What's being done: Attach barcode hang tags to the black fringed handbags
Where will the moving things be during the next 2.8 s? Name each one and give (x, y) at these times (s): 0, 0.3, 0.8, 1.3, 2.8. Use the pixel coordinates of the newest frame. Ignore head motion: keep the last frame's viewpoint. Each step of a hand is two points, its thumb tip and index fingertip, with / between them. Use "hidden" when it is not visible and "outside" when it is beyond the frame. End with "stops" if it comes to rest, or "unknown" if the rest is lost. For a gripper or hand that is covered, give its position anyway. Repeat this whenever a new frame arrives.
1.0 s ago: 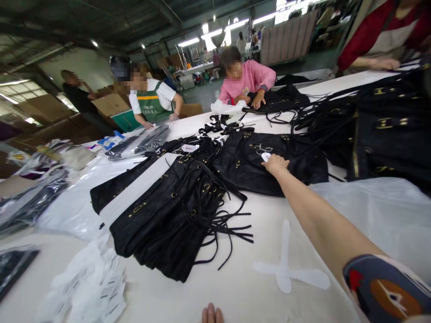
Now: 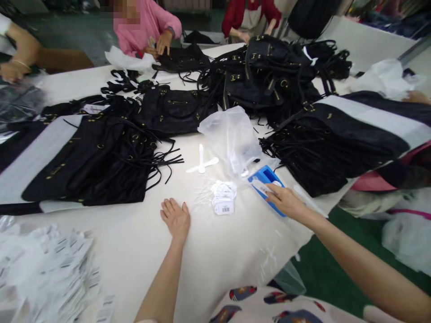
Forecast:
white barcode hang tag: (261, 188) (227, 193) (226, 202) (222, 199) (219, 207)
right hand: (266, 192)/(260, 190) (240, 208)/(234, 195) (231, 214)/(235, 200) (225, 210)/(225, 206) (330, 196)/(328, 197)

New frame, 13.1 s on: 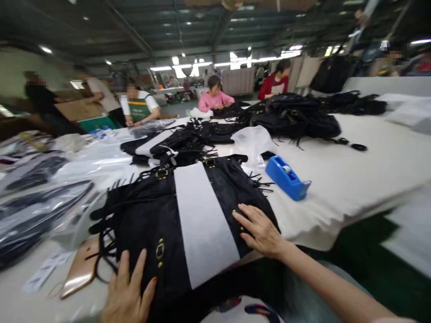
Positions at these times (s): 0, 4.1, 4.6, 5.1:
stack of black fringed handbags: (192, 226) (167, 202) stops
white barcode hang tag: hidden (122, 171) (106, 159) (91, 153)
left hand: (153, 277)/(145, 253) (123, 171)/(124, 174) (108, 163)/(107, 167) (97, 155)/(92, 162)

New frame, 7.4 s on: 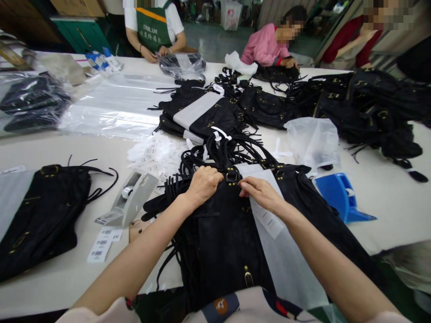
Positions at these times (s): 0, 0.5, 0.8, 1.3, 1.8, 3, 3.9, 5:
white barcode hang tag: (271, 223) (258, 213) (250, 211) (245, 202) (234, 198) (231, 192) stops
left hand: (221, 179)/(221, 181) (223, 186)/(223, 188) (235, 188)/(237, 190) (240, 187)/(239, 190) (234, 188)/(234, 192) (232, 186)/(233, 189) (233, 191)/(237, 193) (230, 191)/(234, 193)
right hand: (241, 184)/(238, 189) (250, 204)/(248, 197) (246, 197)/(241, 194) (245, 185)/(241, 186) (246, 183)/(244, 183) (243, 189)/(240, 183) (241, 187)/(240, 186) (237, 185)/(235, 190)

